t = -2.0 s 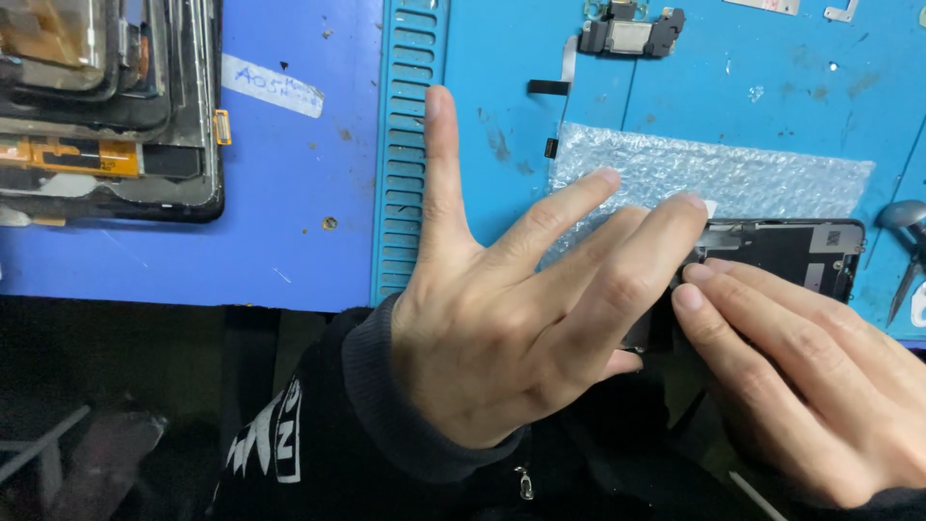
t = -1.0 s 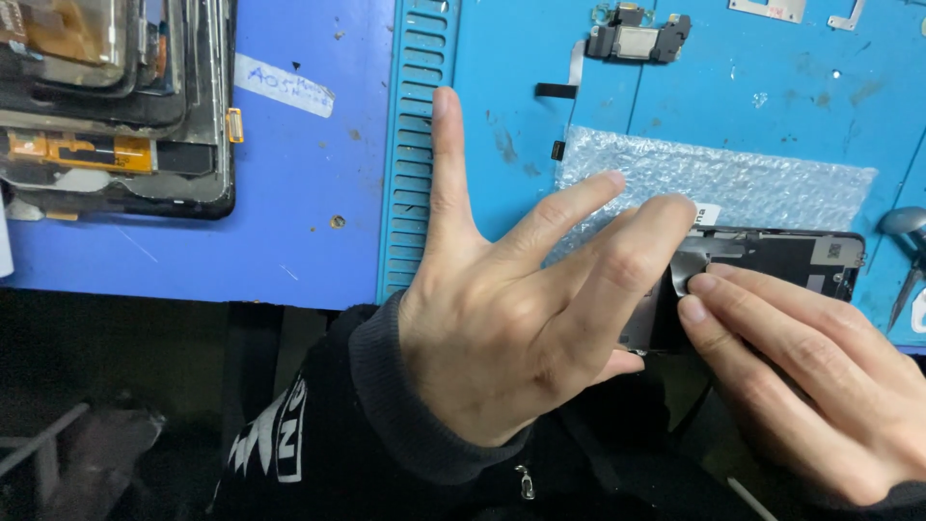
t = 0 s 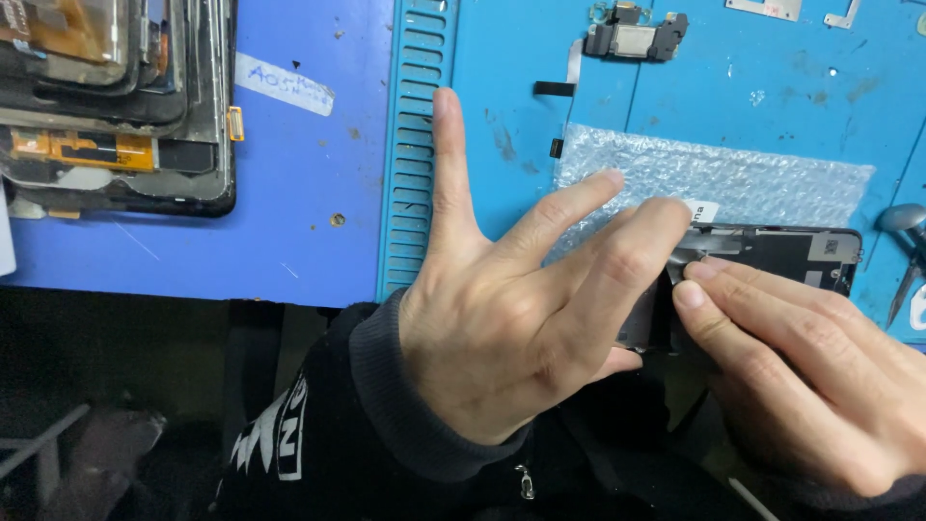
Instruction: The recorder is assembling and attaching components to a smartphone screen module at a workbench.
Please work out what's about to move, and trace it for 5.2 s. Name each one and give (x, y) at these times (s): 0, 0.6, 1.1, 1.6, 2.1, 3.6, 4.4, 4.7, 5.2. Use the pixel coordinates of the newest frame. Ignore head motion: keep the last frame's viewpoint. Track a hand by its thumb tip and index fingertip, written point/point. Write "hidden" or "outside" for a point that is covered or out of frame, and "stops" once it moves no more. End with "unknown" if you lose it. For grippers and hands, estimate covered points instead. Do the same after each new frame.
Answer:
left hand: (668, 363)/(671, 212) (686, 368)/(667, 208) (675, 381)/(666, 212) (685, 363)/(670, 207) (673, 363)/(669, 213) (654, 361)/(664, 210) (649, 358)/(666, 197) (658, 350)/(667, 189) (652, 350)/(663, 190)
right hand: (709, 339)/(689, 275) (712, 353)/(693, 280) (708, 358)/(691, 285) (714, 344)/(693, 282) (713, 364)/(690, 291) (711, 372)/(689, 293) (705, 350)/(686, 289) (697, 360)/(678, 289) (703, 351)/(681, 289)

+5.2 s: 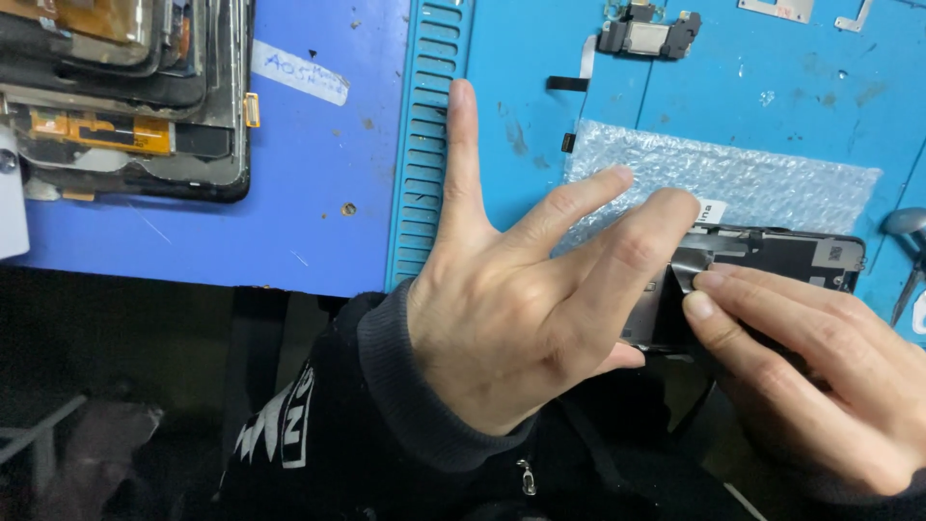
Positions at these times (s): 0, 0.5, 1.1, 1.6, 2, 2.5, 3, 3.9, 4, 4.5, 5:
thin flexible metal pry tool: (686, 276) (689, 273) (684, 272) (685, 271) (686, 275) (687, 280) (680, 281) (693, 276) (693, 276) (709, 352) (699, 345)
left hand: (664, 350)/(685, 188) (669, 353)/(687, 196) (663, 346)/(689, 188) (655, 354)/(681, 198) (646, 351)/(681, 200) (647, 352)/(676, 200) (648, 357)/(680, 207) (696, 342)/(684, 197) (696, 356)/(685, 198) (669, 347)/(693, 198) (653, 323)/(674, 210)
right hand: (713, 354)/(694, 290) (719, 354)/(697, 287) (715, 342)/(691, 277) (716, 376)/(690, 291) (715, 377)/(690, 295) (723, 372)/(700, 299) (707, 389)/(686, 298) (697, 351)/(698, 289) (697, 332)/(705, 289) (723, 347)/(691, 270) (729, 316)/(685, 266)

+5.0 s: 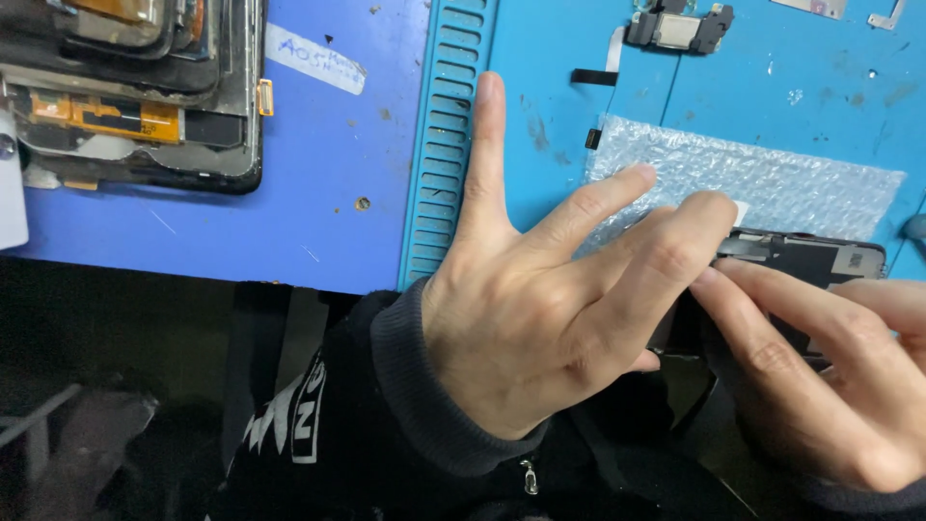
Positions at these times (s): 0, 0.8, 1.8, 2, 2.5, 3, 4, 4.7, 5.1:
thin flexible metal pry tool: (715, 347) (714, 349) (709, 348) (706, 351) (717, 356) (700, 282) (725, 354) (709, 347) (713, 347)
smartphone screen module: (761, 294) (754, 292) (749, 295) (745, 294) (755, 296) (784, 292) (766, 296) (759, 295) (759, 299)
left hand: (669, 324)/(703, 209) (660, 347)/(710, 210) (686, 317)/(703, 202) (683, 304)/(694, 203) (656, 353)/(708, 209) (724, 386)/(720, 202) (682, 368)/(717, 210) (693, 353)/(717, 208) (676, 359)/(718, 213)
right hand: (744, 318)/(704, 266) (757, 335)/(706, 278) (776, 323)/(707, 272) (764, 338)/(696, 288) (763, 357)/(714, 298) (784, 337)/(732, 297) (771, 329)/(708, 282) (766, 336)/(707, 286) (746, 326)/(714, 283)

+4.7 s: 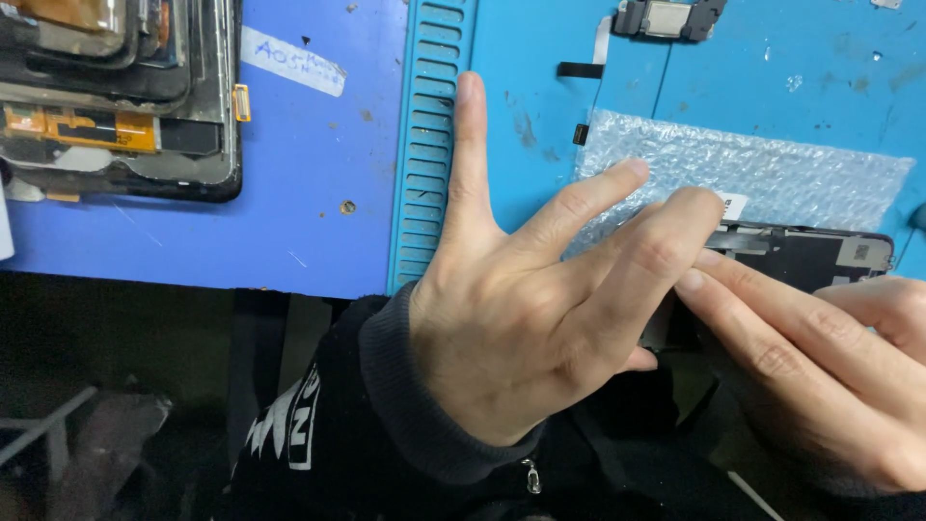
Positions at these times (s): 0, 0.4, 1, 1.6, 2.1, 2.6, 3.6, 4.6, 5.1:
thin flexible metal pry tool: (709, 340) (712, 341) (708, 340) (705, 345) (705, 343) (703, 341) (798, 373) (810, 361) (847, 359)
smartphone screen module: (757, 288) (758, 291) (755, 289) (756, 290) (756, 291) (751, 291) (759, 292) (774, 301) (770, 313)
left hand: (688, 349)/(709, 195) (672, 354)/(711, 201) (667, 352)/(704, 195) (673, 353)/(708, 199) (659, 364)/(704, 193) (661, 347)/(701, 191) (676, 356)/(734, 242) (710, 363)/(711, 266) (712, 390)/(763, 208)
right hand: (769, 329)/(706, 277) (747, 319)/(712, 274) (752, 328)/(706, 272) (763, 324)/(700, 269) (749, 333)/(705, 275) (757, 322)/(705, 274) (816, 385)/(812, 331) (797, 344)/(825, 316) unknown

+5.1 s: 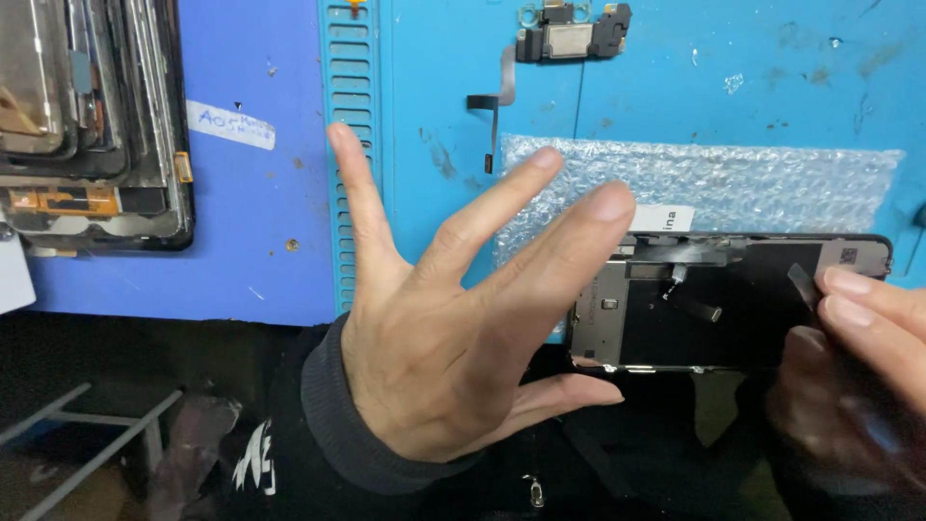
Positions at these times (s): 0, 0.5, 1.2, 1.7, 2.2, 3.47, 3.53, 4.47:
thin flexible metal pry tool: (832, 353) (879, 348) outside outside (741, 374) outside outside outside
smartphone screen module: (726, 301) (726, 301) (726, 301) (726, 301) (787, 368) hidden hidden hidden
left hand: (625, 401)/(614, 217) (659, 419)/(604, 231) (659, 461)/(606, 259) (668, 494)/(650, 245) (636, 426)/(670, 326) (424, 486)/(462, 481) (398, 496)/(437, 477) (184, 446)/(117, 494)

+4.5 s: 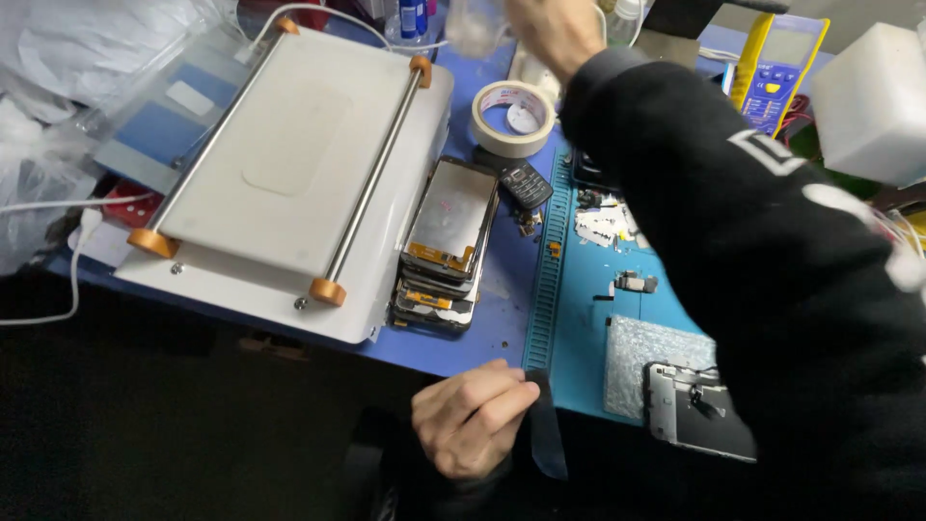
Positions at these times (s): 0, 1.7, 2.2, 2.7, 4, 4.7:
thin flexible metal pry tool: (546, 427) (530, 387) (537, 384) outside (722, 438) (717, 418)
smartphone screen module: (705, 412) (705, 412) (705, 412) (705, 412) (712, 312) (708, 313)
left hand: (525, 379)/(526, 376) (494, 377)/(493, 360) (495, 376)/(507, 356) (676, 491)/(692, 473) (695, 434)/(675, 340) (692, 426)/(673, 343)

